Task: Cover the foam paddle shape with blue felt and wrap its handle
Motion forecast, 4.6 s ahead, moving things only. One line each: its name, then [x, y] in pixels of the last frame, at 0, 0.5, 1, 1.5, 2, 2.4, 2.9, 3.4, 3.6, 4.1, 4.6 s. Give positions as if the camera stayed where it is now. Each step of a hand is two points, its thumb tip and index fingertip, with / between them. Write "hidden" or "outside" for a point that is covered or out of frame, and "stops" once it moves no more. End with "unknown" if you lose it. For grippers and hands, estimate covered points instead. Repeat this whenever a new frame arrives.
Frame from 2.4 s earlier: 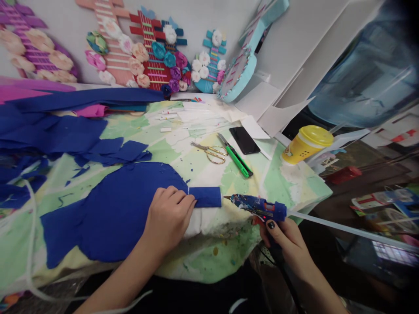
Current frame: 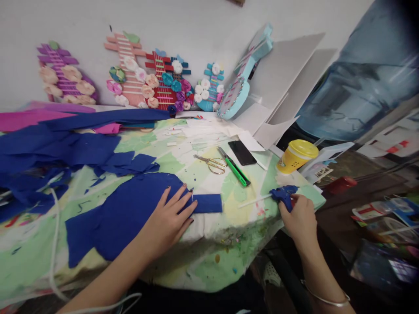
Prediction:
blue felt-covered paddle: [144, 211] [144, 211] [143, 209] [146, 173] [171, 130] [174, 135] [172, 127] [175, 128] [173, 128] [181, 130] [180, 130]
left hand: [191, 215]/[197, 203] [194, 216]/[199, 195] [198, 208]/[202, 195] [188, 148]/[198, 139] [165, 69]/[161, 57] [160, 61]/[156, 60] [156, 70]/[155, 74] [158, 77]/[158, 86] [156, 70]/[159, 78] [105, 30]/[103, 38] [142, 55]/[134, 49]
right hand: [281, 201]/[290, 195] [251, 214]/[245, 195] [233, 204]/[226, 193] [204, 141]/[204, 129] [188, 85]/[188, 86] [181, 70]/[181, 79] [174, 66]/[182, 81] [178, 82]/[191, 94] [178, 76]/[185, 89] [202, 65]/[203, 78] [197, 75]/[203, 79]

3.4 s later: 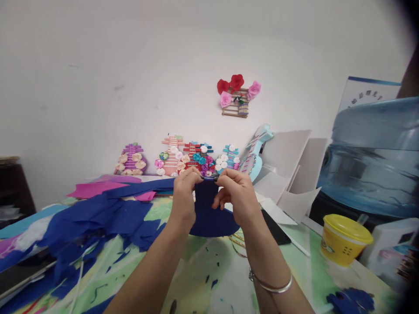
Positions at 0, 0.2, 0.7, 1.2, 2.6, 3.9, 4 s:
blue felt-covered paddle: [209, 212] [208, 211] [211, 209] [210, 209] [209, 209] [217, 206] [217, 205]
left hand: [201, 177]/[200, 182] [200, 173]/[201, 177] [180, 160]/[177, 162] [195, 167]/[190, 162] [190, 164]/[192, 174] unknown
right hand: [214, 181]/[222, 187] [214, 177]/[218, 184] [228, 166]/[228, 171] [224, 170]/[228, 171] [219, 169]/[222, 171] [236, 169]/[238, 166] [237, 169]/[239, 167]

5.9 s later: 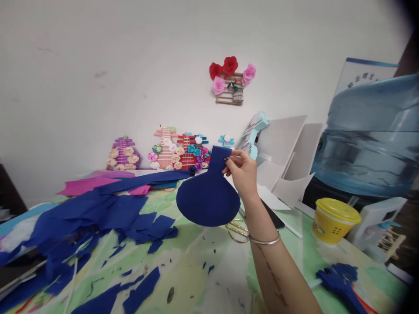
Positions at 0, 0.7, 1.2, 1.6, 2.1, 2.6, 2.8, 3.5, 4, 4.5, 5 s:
blue felt-covered paddle: [209, 195] [206, 187] [198, 185] [197, 183] [199, 173] [201, 177] [197, 179] [180, 172] [183, 170] [157, 160] [164, 160]
gold scissors: [237, 230] [237, 230] [237, 230] [237, 230] [237, 230] [237, 230] [237, 230] [230, 227] [219, 227] [221, 198] [221, 200]
right hand: [226, 159]/[229, 155] [218, 159]/[220, 156] [203, 170]/[206, 168] [202, 170]/[206, 173] [205, 169]/[209, 172] [205, 170]/[209, 173] [207, 168]/[208, 168] [230, 224]/[231, 218] [227, 236]/[225, 232] [215, 205]/[216, 200] [214, 207]/[216, 199]

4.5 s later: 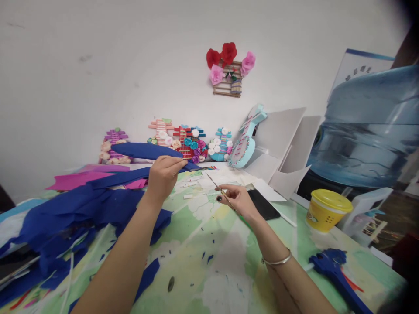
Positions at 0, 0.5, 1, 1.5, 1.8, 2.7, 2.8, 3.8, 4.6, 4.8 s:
blue felt-covered paddle: [153, 153] [160, 152] [160, 152] [162, 153] [182, 176] [193, 181] [193, 182] [192, 186] stops
left hand: [183, 164]/[190, 164] [187, 167]/[194, 169] [187, 167]/[195, 170] [187, 167]/[194, 170] [189, 169]/[193, 167] [197, 174]/[201, 172] [197, 174]/[201, 173] stops

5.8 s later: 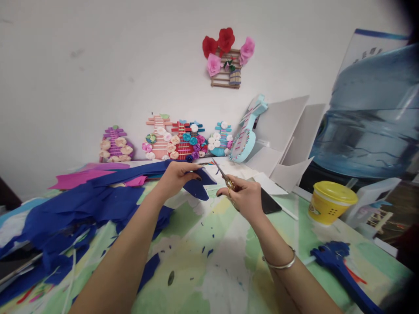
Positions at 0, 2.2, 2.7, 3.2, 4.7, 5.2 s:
blue felt-covered paddle: [194, 185] [172, 219] stops
blue hot glue gun: [335, 262] hidden [339, 264] [250, 287] [238, 295] [236, 301]
gold scissors: [226, 178] [225, 207] stops
left hand: [200, 174]/[205, 173] [199, 263]/[213, 232] [201, 261]/[210, 238] [201, 261]/[208, 234] stops

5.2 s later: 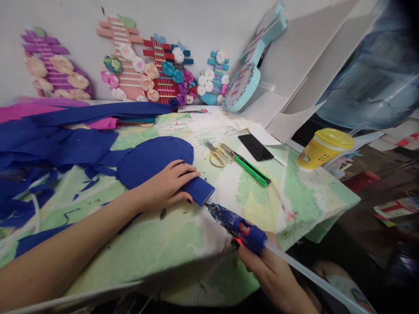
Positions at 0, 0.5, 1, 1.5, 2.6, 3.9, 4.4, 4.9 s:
blue hot glue gun: [238, 228] [244, 222] [246, 219] [246, 218] [241, 221] [263, 212] [291, 190] [296, 178]
left hand: [193, 198]/[202, 176] [193, 199]/[201, 177] [193, 200]/[202, 178] [193, 201]/[201, 178] [193, 202]/[203, 179] [194, 201]/[202, 180] [173, 163]/[167, 145] [140, 157]/[117, 166]
right hand: [239, 240]/[245, 254] [239, 234]/[245, 250] [239, 230]/[240, 240] [239, 228]/[236, 237] [238, 232]/[242, 245] [258, 226]/[259, 223] [295, 201]/[295, 192] [203, 160]/[200, 152]

